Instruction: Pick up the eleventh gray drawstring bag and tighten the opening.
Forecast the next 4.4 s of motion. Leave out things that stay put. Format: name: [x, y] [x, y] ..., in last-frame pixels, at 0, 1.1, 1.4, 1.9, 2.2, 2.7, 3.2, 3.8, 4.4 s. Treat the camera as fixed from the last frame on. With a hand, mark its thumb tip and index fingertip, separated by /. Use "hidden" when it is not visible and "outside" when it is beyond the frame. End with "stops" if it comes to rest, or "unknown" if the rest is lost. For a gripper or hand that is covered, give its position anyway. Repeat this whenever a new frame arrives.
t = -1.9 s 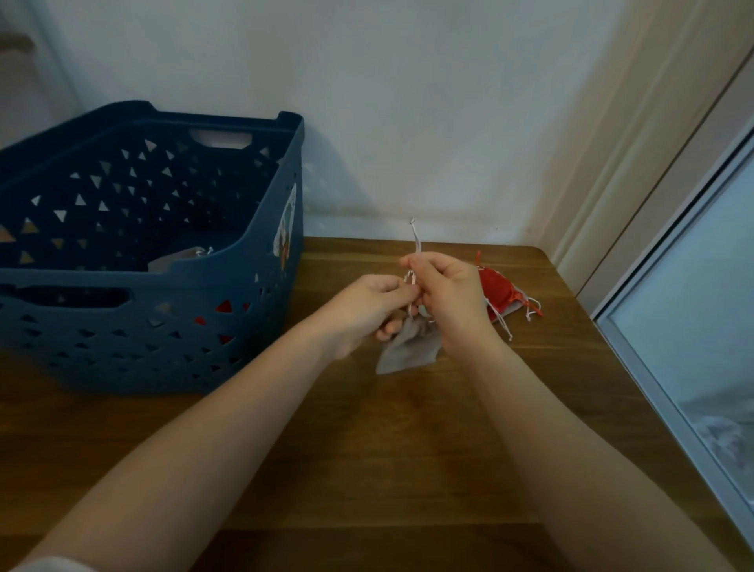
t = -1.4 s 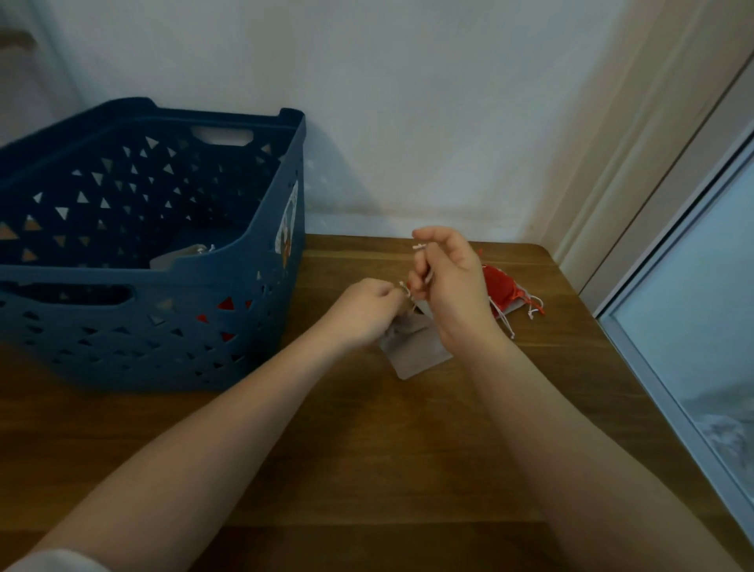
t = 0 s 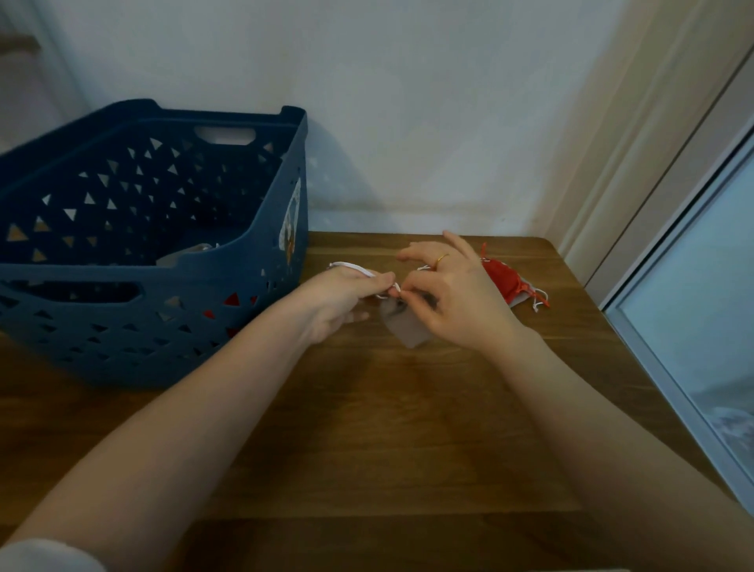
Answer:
gray drawstring bag: [406, 323] [414, 352] [402, 344] [399, 338] [397, 324] [415, 311] [391, 344] [406, 345] [416, 366]
left hand: [396, 278]/[399, 294] [396, 298]/[400, 299] [387, 287]/[391, 279] [392, 276]/[391, 274] [386, 266]/[393, 270] [370, 261]/[374, 294] [408, 259]/[404, 262] [393, 280]/[400, 300] [408, 302]/[408, 325]
right hand: [404, 294]/[408, 305] [395, 303]/[391, 306] [397, 290]/[389, 303] [395, 281]/[393, 285] [420, 262]/[421, 287] [438, 252]/[423, 276] [405, 267]/[393, 276] [439, 269]/[420, 267] [398, 245]/[382, 235]

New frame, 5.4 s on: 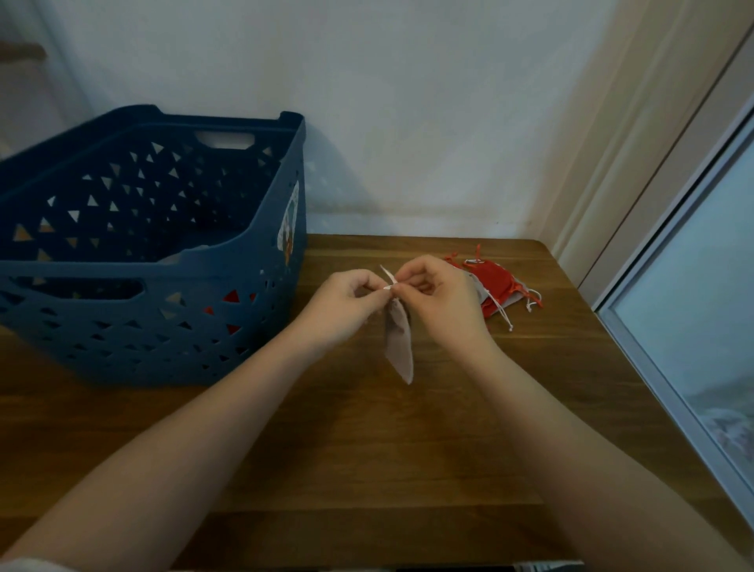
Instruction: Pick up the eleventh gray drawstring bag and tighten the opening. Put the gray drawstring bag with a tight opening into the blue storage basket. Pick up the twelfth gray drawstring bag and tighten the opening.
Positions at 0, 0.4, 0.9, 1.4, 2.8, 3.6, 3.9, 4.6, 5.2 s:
gray drawstring bag: [398, 342] [389, 328] [379, 322] [396, 329] hidden [211, 242] stops
gray drawstring bag: [475, 287] [475, 287] [475, 287] [475, 287] [475, 287] [440, 294] [413, 285] [400, 324] [417, 308]
left hand: [392, 290]/[399, 298] [389, 287]/[392, 280] [402, 285]/[405, 275] [383, 291]/[382, 305] [264, 157]/[279, 176] [408, 280]/[413, 279] [421, 282]/[413, 258] [371, 273]/[360, 304] [344, 260]/[327, 279]
right hand: [394, 284]/[391, 275] [391, 287]/[385, 287] [404, 285]/[394, 285] [417, 294]/[425, 284] [266, 180]/[264, 154] [465, 290]/[465, 277] [422, 286]/[418, 279] [421, 275]/[441, 312] [490, 238]/[487, 263]

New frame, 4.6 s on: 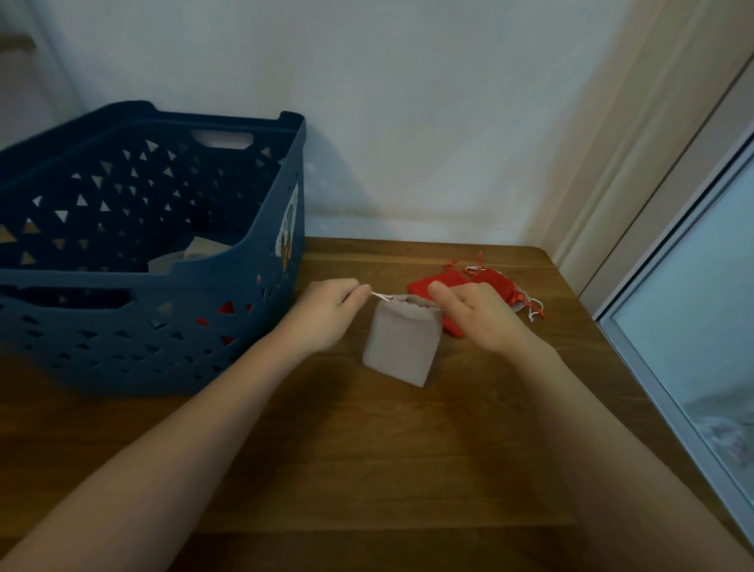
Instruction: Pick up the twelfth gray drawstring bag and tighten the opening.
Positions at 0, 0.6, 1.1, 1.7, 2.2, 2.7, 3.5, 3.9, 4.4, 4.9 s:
gray drawstring bag: [403, 340] [421, 324] [422, 321] [413, 343] [402, 357] [402, 365] [409, 280] [402, 301] [394, 355] [378, 348]
left hand: [372, 282]/[360, 314] [344, 268]/[327, 288] [361, 260]/[374, 279] [409, 297]/[414, 280] [387, 279]/[398, 294] [403, 307]/[397, 329] [389, 290]/[396, 313] [392, 309]/[401, 314] [377, 299]/[378, 294] [383, 295]/[374, 295]
right hand: [423, 285]/[444, 324] [495, 248]/[493, 274] [429, 270]/[415, 272] [414, 268]/[402, 278] [428, 284]/[422, 267] [393, 279]/[367, 268] [388, 309]/[387, 310] [398, 307]/[379, 284] [383, 310]/[381, 314] [389, 308]/[377, 304]

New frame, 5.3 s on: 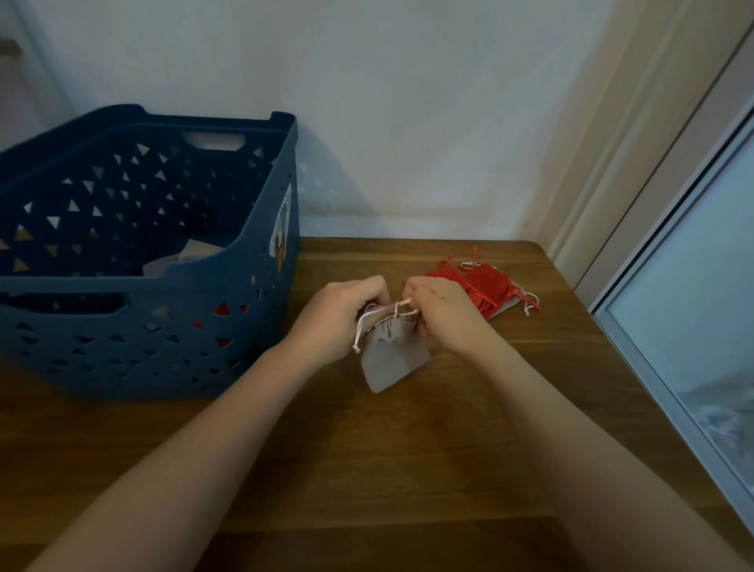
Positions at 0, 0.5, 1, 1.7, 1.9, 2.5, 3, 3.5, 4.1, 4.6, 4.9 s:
gray drawstring bag: [392, 354] [385, 373] [383, 370] [391, 346] [393, 351] [407, 327] [395, 336] [397, 340] [393, 359] [406, 380] [411, 378]
left hand: [394, 314]/[387, 315] [411, 322]/[430, 300] [413, 352]/[410, 307] [379, 337]/[428, 313] [391, 344]/[414, 329] [348, 281]/[359, 317] [371, 252]/[381, 287] [386, 258]/[409, 274] [392, 295]/[405, 314] [412, 319]/[416, 340] [406, 306]/[409, 337]
right hand: [410, 297]/[406, 313] [403, 295]/[392, 320] [411, 292]/[407, 309] [422, 297]/[411, 305] [417, 292]/[407, 298] [434, 299]/[432, 298] [407, 314]/[387, 291] [386, 300]/[382, 309] [412, 295]/[394, 289] [402, 300]/[382, 292] [408, 303]/[398, 260]

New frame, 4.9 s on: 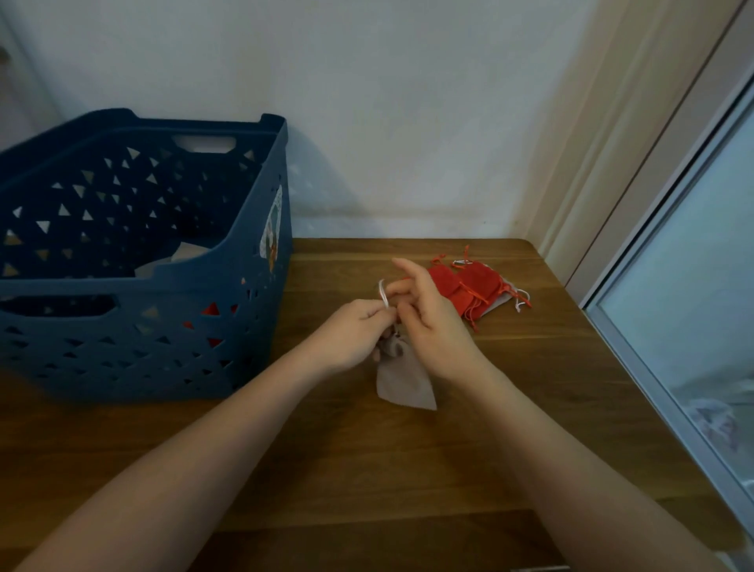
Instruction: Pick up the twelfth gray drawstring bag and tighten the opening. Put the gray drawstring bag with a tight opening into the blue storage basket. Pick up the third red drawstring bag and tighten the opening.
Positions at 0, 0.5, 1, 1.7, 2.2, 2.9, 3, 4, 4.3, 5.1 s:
gray drawstring bag: [403, 375] [402, 366] [379, 355] [384, 342] [385, 335] [359, 191] [322, 135] hidden hidden hidden
red drawstring bag: [441, 278] [441, 278] [441, 278] [441, 278] [441, 278] [441, 278] [441, 278] [433, 286] [423, 281] [394, 317]
left hand: [397, 304]/[400, 335] [387, 313]/[397, 333] [387, 311]/[390, 301] [396, 298]/[395, 298] [382, 308]/[379, 323] [350, 172]/[355, 193] [311, 144]/[312, 127] [399, 283]/[409, 284] [394, 301]/[403, 297] [382, 287]/[379, 277]
right hand: [398, 301]/[387, 259] [390, 314]/[384, 297] [387, 313]/[383, 313] [395, 301]/[385, 307] [412, 307]/[410, 307] [332, 204]/[324, 181] [309, 155]/[302, 139] [449, 296]/[464, 281] [444, 272]/[449, 275] [396, 283]/[389, 280]

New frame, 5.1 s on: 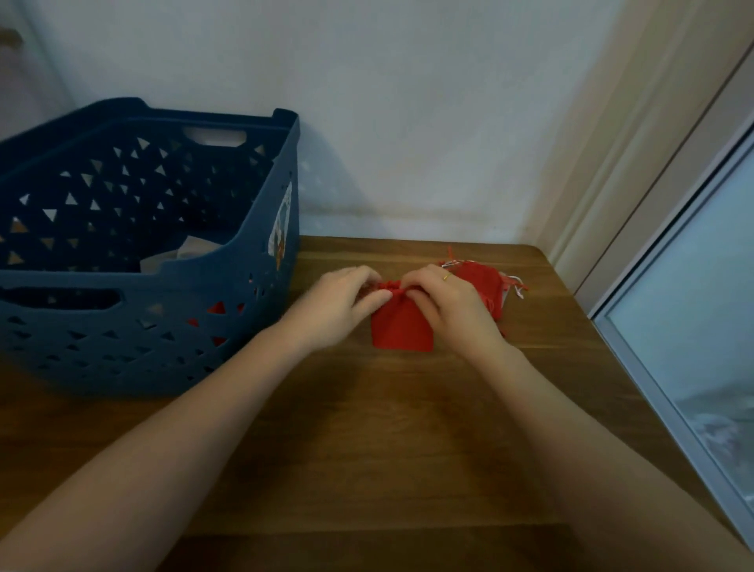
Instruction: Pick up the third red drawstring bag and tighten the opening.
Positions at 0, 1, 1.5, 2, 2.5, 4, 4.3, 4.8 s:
red drawstring bag: [402, 321] [407, 307] [387, 344] [404, 338] [403, 344] [410, 342] [405, 339] [389, 337]
left hand: [391, 290]/[388, 280] [346, 269]/[342, 292] [375, 242]/[374, 279] [400, 285]/[407, 305] [404, 291]/[411, 315] [389, 318]/[397, 319] [388, 315]/[396, 310] [390, 292]/[386, 284]
right hand: [406, 286]/[398, 283] [471, 258]/[471, 273] [375, 290]/[381, 319] [405, 263]/[390, 264] [403, 270]/[382, 261] [393, 324]/[387, 321] [391, 319]/[393, 321] [389, 308]/[380, 297]

